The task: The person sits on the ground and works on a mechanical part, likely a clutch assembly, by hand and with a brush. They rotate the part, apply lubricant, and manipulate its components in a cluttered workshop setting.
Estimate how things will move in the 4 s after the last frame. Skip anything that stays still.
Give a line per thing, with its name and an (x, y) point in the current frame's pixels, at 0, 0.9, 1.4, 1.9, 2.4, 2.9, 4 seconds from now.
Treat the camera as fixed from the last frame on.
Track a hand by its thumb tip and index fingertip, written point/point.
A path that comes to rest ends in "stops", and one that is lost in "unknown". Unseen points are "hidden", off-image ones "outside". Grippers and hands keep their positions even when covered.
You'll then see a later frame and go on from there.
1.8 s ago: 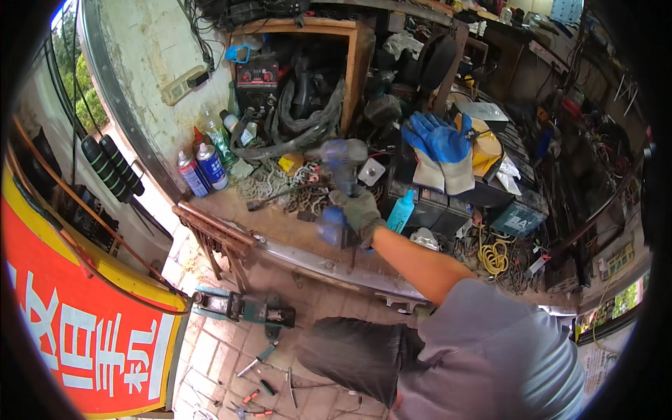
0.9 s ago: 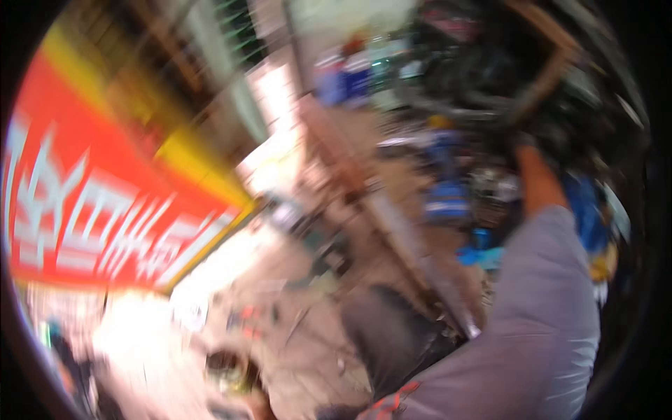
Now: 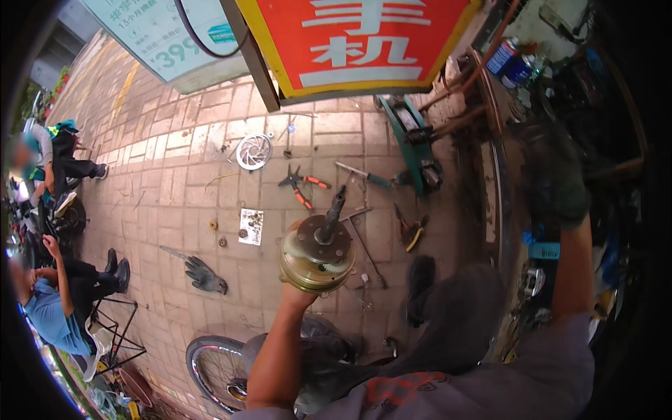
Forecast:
brass-coloured hub motor core with white gears and axle: (317, 253) (362, 331) (354, 347) (339, 346) hidden hidden hidden
long slotted steel socket: hidden (384, 401) outside (316, 323) hidden hidden hidden
left hand: (335, 266)/(323, 238) (372, 339)/(361, 309) (386, 364)/(366, 318) (373, 317)/(358, 321) (412, 333)/(405, 326) outside/(437, 413) (507, 340)/(499, 339)
right hand: (527, 164)/(519, 139) (396, 411)/(389, 375) outside/(361, 409) (550, 366)/(589, 338) (522, 407)/(521, 394) outside (525, 413)/(529, 414)

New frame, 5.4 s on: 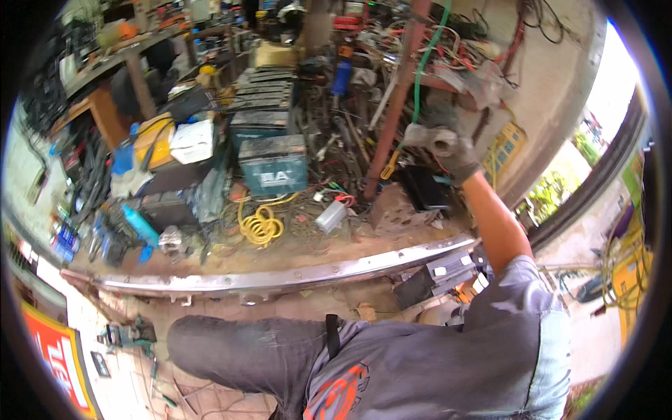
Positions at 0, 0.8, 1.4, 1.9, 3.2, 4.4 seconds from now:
left hand: (125, 367)/(121, 369) outside outside stops

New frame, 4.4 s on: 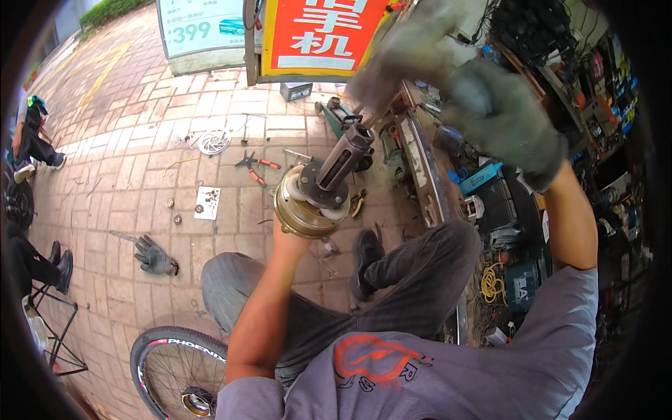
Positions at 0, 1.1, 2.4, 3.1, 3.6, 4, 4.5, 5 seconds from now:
brass-coloured hub motor core with white gears and axle: (312, 202) (304, 177) (308, 173) (275, 178) (305, 193) (301, 196) (301, 199) (301, 203)
long slotted steel socket: (344, 157) (314, 110) (387, 130) (354, 249) (348, 270) stops
steel hammer with dark handle: (446, 76) (355, 256) (352, 269) stops
left hand: (340, 207)/(318, 172) (312, 196)/(307, 184) (329, 197)/(322, 190) (309, 201)/(294, 220) (334, 226)/(315, 242) (332, 228)/(307, 247) (331, 234)/(311, 248) (332, 236)/(328, 237)
right hand: (459, 110)/(460, 82) (344, 237)/(340, 240) (341, 56)/(327, 44) (349, 241)/(349, 239) (331, 267)/(333, 261) (337, 277)/(333, 277) (336, 282)/(334, 282) (328, 268)/(325, 269)

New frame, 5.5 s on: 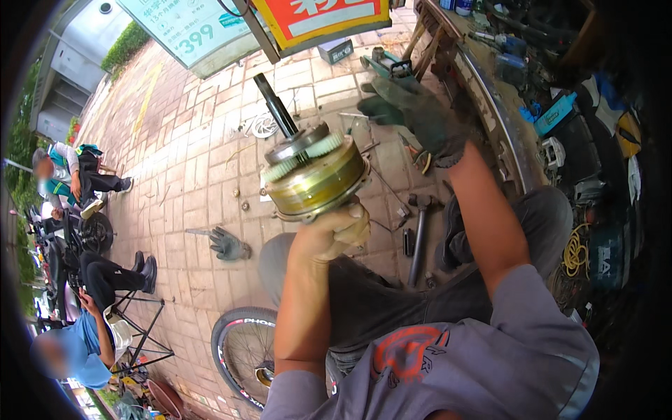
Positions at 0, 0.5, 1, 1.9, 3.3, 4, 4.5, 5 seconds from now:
brass-coloured hub motor core with white gears and axle: (314, 175) (329, 177) (338, 170) (353, 160) (341, 161) (329, 202) (322, 226) (329, 207)
left hand: (355, 208)/(344, 215) (368, 213)/(359, 219) (374, 213)/(360, 220) (388, 192)/(385, 192) (370, 189)/(370, 183) (358, 198)/(338, 170) (358, 199)/(336, 167) (364, 193)/(347, 163)
right hand: (382, 89)/(368, 92) (333, 119)/(304, 107) (337, 133)/(320, 126) (333, 120)/(332, 118) (331, 128)/(320, 122) (341, 231)/(300, 154) (340, 259)/(293, 175) (324, 222)/(304, 161)

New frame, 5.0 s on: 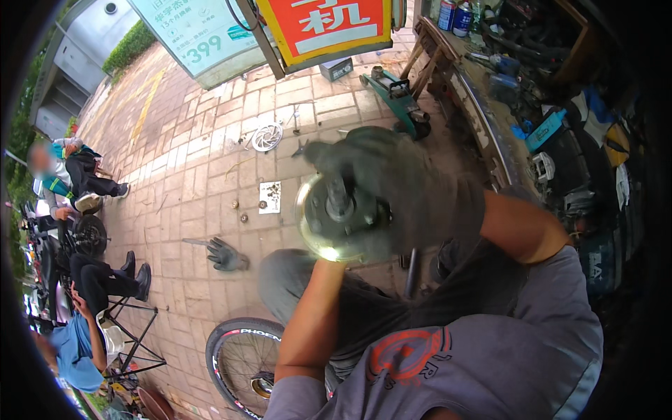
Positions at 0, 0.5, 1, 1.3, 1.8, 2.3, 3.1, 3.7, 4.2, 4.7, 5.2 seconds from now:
brass-coloured hub motor core with white gears and axle: (340, 216) (346, 171) (343, 181) (343, 176) (344, 170) (346, 169) (334, 173) (336, 176) (337, 178) (337, 188) (342, 186)
left hand: (368, 206)/(354, 177) (371, 198)/(370, 198) (364, 201)/(357, 186) (362, 197)/(358, 187) (366, 196)/(362, 208) (359, 193)/(355, 205) (362, 198)/(355, 205) (365, 203)/(359, 211) (366, 207)/(363, 205) (367, 212)/(363, 206) (360, 206)/(350, 191)
right hand: (342, 227)/(327, 172) (358, 137)/(327, 124) (333, 148)/(335, 146) (334, 147)/(336, 142) (333, 135)/(341, 134) (348, 141)/(321, 128) (349, 141)/(322, 131) (342, 157)/(321, 134) (350, 140)/(318, 132) (345, 157)/(314, 142) (336, 158)/(333, 143)

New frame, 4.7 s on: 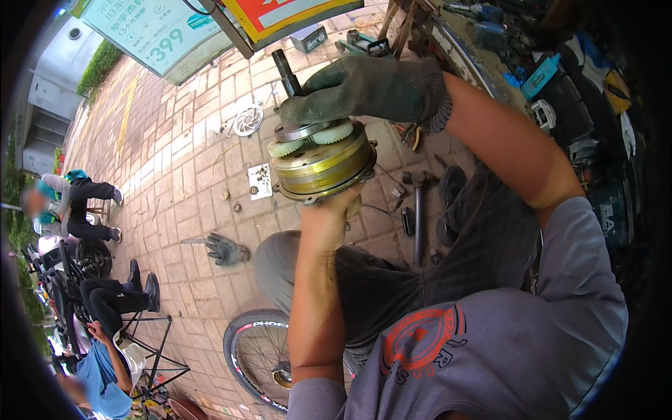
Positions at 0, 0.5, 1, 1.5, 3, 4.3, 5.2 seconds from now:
brass-coloured hub motor core with white gears and axle: (321, 159) (326, 155) (327, 156) (324, 163) (323, 180) (332, 185) (329, 166)
left hand: (359, 181)/(355, 175) (351, 175)/(339, 160) (346, 178)/(339, 157) (346, 180)/(333, 161) (362, 166)/(328, 134) (326, 172)/(325, 149) (348, 169)/(321, 144)
right hand: (324, 122)/(286, 111) (310, 123)/(308, 108) (311, 138)/(311, 91) (315, 68)/(304, 68) (357, 174)/(303, 109) (362, 216)/(314, 108) (343, 178)/(316, 90)

